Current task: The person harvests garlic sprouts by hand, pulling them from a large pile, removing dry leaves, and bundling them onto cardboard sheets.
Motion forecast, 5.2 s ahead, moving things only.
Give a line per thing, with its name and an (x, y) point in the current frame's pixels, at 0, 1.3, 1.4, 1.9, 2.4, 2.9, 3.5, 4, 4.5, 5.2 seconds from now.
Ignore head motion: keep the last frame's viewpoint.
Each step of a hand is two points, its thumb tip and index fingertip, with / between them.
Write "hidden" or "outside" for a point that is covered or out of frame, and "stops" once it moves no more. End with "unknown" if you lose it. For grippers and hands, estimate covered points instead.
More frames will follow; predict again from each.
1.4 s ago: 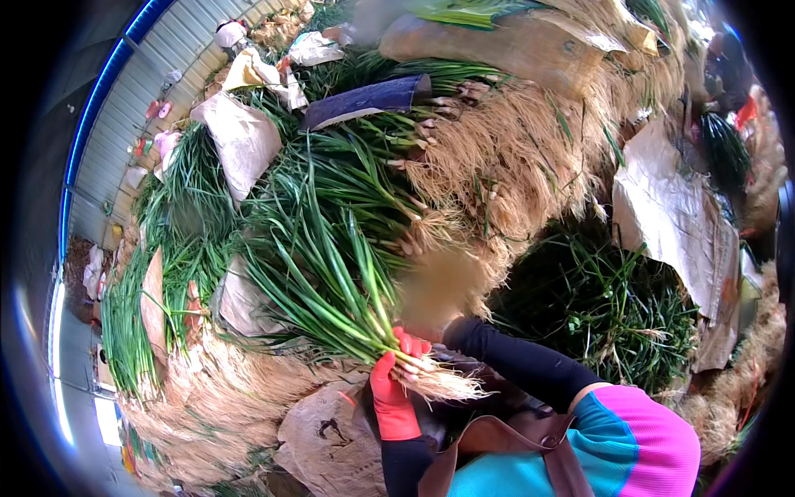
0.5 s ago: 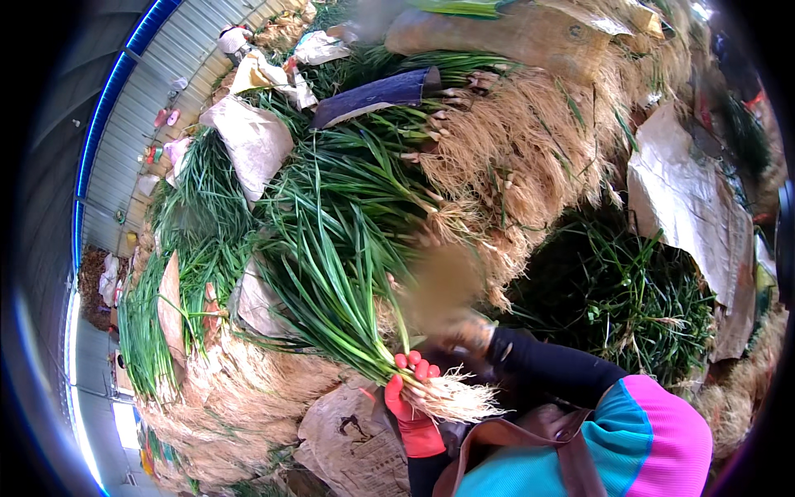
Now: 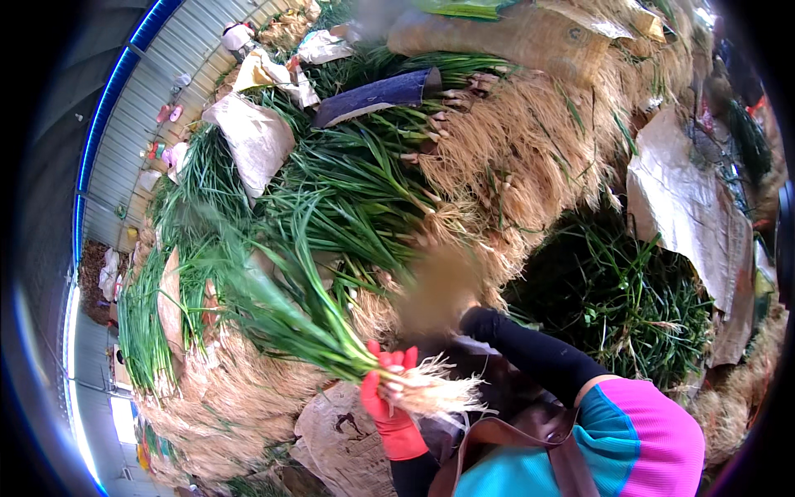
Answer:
large bunch of garlic sprouts: (333, 340) (334, 311) (342, 302) (356, 296) (349, 292) (364, 300) (358, 303) (357, 296) (358, 287) (357, 302)
left hand: (375, 369)/(374, 340) (378, 348)/(381, 307) (385, 332)/(389, 304) (403, 330)/(412, 309) (397, 325)/(405, 296) (411, 338)/(418, 317) (400, 347)/(407, 313) (404, 340)/(406, 308) (404, 329)/(413, 297) (395, 343)/(399, 302)
right hand: (422, 305)/(432, 300) (429, 225)/(436, 219) (427, 262)/(428, 256) (426, 279)/(424, 277) (444, 294)/(445, 284) (422, 301)/(427, 292) (451, 252)/(462, 249) (452, 281)/(446, 289) (442, 236)/(443, 234) (433, 277)/(447, 274)

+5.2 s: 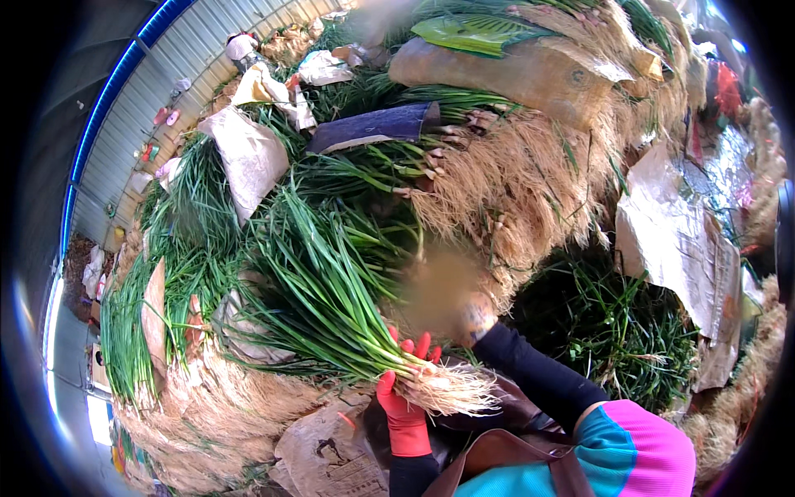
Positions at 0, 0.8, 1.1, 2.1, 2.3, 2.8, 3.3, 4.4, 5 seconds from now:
large bunch of garlic sprouts: (350, 329) (349, 330) (347, 329) (326, 328) (344, 324) (347, 321) (346, 332) (347, 342) (340, 333)
left hand: (387, 373)/(392, 332) (391, 370)/(399, 336) (386, 367)/(396, 342) (363, 376)/(371, 334) (383, 362)/(392, 336) (386, 366)/(395, 350) (381, 374)/(395, 347) (384, 386)/(391, 350) (371, 381)/(380, 337)
right hand: (428, 309)/(442, 306) (435, 308)/(441, 302) (416, 330)/(425, 328) (415, 265)/(419, 261) (419, 329)/(430, 323) (382, 323)/(382, 315) (415, 303)/(411, 290) (389, 304)/(378, 323) (406, 295)/(416, 293)

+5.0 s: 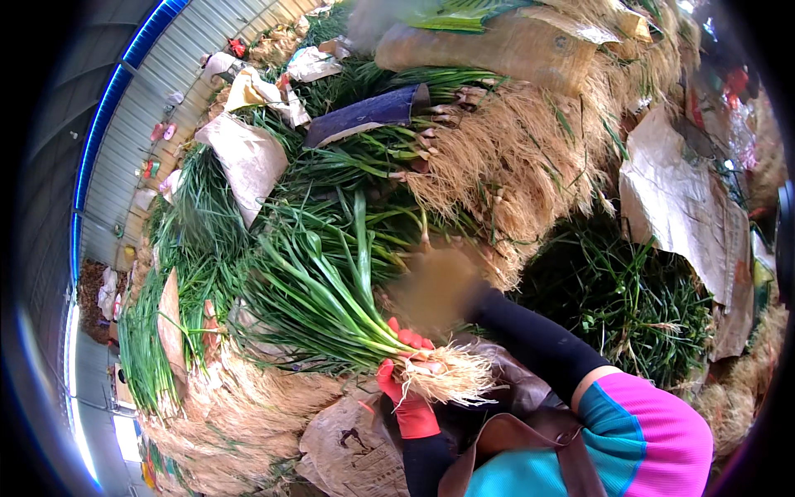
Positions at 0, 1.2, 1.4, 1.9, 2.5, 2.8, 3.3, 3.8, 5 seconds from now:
large bunch of garlic sprouts: (350, 321) (351, 340) (356, 342) (354, 355) (365, 370) (368, 370) (369, 371) (364, 388) (355, 372)
left hand: (384, 365)/(391, 321) (390, 393)/(391, 353) (398, 390)/(400, 355) (396, 404)/(401, 366) (422, 439)/(428, 406) (426, 438)/(432, 406) (423, 439)/(429, 407) (414, 442)/(416, 406) (387, 418)/(389, 379)
right hand: (414, 277)/(424, 274) (396, 325)/(395, 313) (405, 335)/(405, 323) (489, 337)/(499, 336) (416, 290)/(413, 292) (411, 293)/(408, 282) (411, 315)/(407, 297) (514, 288)/(512, 283) (394, 350)/(398, 350)

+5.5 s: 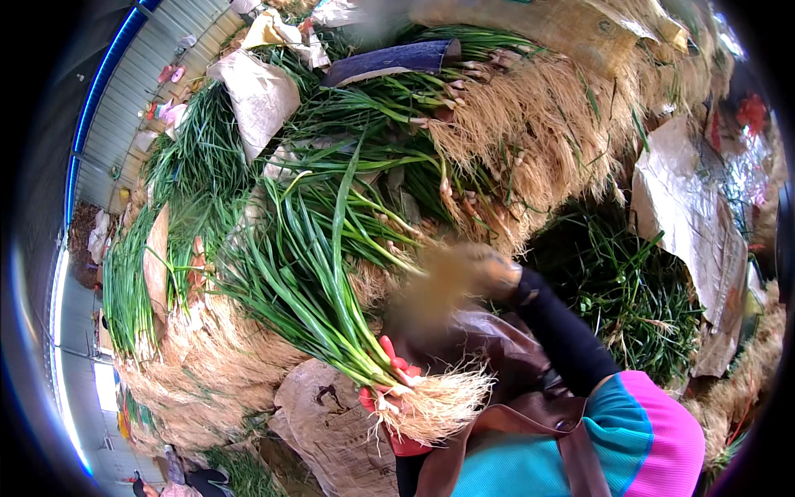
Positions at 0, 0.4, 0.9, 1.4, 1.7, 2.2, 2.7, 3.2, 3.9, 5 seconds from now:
large bunch of garlic sprouts: (338, 331) (345, 312) (343, 317) (367, 283) (356, 288) (348, 275) (354, 273) (354, 262) (246, 422) (352, 428)
left hand: (367, 387)/(371, 343) (378, 367)/(390, 326) (377, 368)/(385, 324) (439, 315)/(439, 291) (447, 312)/(440, 287) (413, 303)/(437, 280) (423, 283)/(436, 264) (466, 298)/(456, 272) (249, 445)/(237, 407) (397, 420)/(394, 413)
right hand: (456, 272)/(447, 273) (433, 284)/(432, 277) (455, 301)/(435, 294) (514, 258)/(492, 239) (485, 281)/(481, 245) (438, 326)/(419, 304) (441, 291)/(450, 245) (432, 219)/(427, 196) (296, 440)/(252, 399) (324, 411)/(312, 402)

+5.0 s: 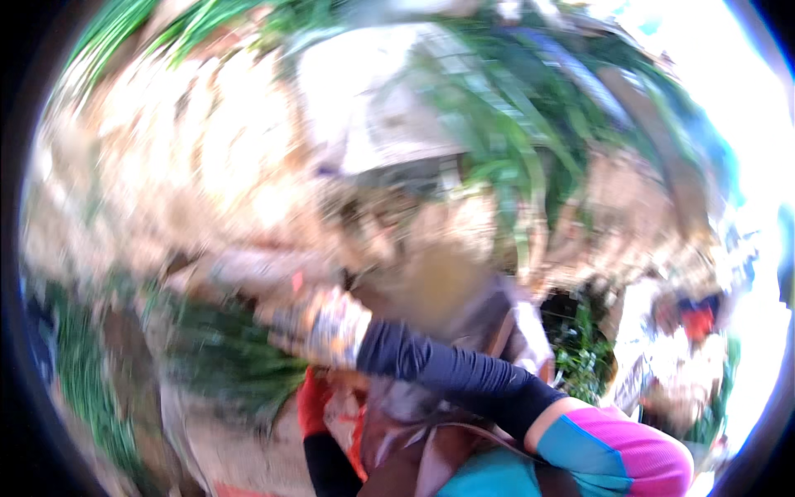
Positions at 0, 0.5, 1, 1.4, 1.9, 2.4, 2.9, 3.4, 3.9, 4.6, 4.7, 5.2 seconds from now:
large bunch of garlic sprouts: (242, 360) (292, 378) stops
small bunch of garlic sprouts: hidden (517, 180) (524, 219) (526, 223) (523, 242) (493, 241) (487, 242) (524, 222) (502, 229) (508, 224) (507, 219) (507, 235)
left hand: (299, 375)/(303, 366) (453, 339)/(459, 335) (531, 279)/(534, 288) (537, 268)/(538, 267) (526, 284)/(532, 297) (509, 281)/(502, 272) (496, 285)/(486, 298) (533, 270)/(539, 270) (517, 267)/(522, 261) (533, 249)/(537, 250) (532, 244)/(536, 250) (528, 257)/(537, 266)
right hand: (295, 348)/(276, 325) (525, 221)/(530, 219) (534, 233)/(514, 233) (539, 248)/(545, 235) (528, 249)/(512, 263) (494, 271)/(498, 257) (481, 290)/(474, 280) (558, 197)/(561, 196) (550, 243)/(541, 236) (552, 192)/(556, 194) (554, 215)/(559, 211) (579, 254)/(575, 250)

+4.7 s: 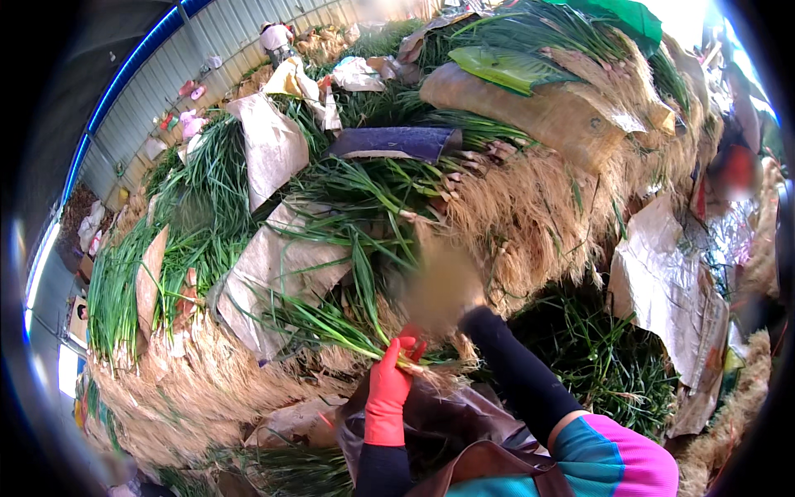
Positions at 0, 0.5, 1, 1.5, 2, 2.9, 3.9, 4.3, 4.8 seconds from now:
small bunch of garlic sprouts: (355, 342) (358, 354) (332, 395) (353, 401) (371, 379) (383, 379) (378, 394) (346, 397) (367, 390)
left hand: (394, 342)/(409, 340) (392, 356)/(409, 355) (378, 405)/(392, 402) (368, 391)/(377, 369) (396, 380)/(411, 383) (409, 375)/(427, 364) (401, 425)/(419, 404) (374, 419)/(389, 403) (394, 399)/(407, 394)
right hand: (426, 291)/(437, 278) (474, 304)/(471, 302) (399, 257)/(414, 246) (441, 340)/(443, 322) (442, 378)/(424, 371) (453, 363)/(445, 363) (397, 399)/(386, 382) (490, 370)/(496, 358) (419, 361)/(411, 337)

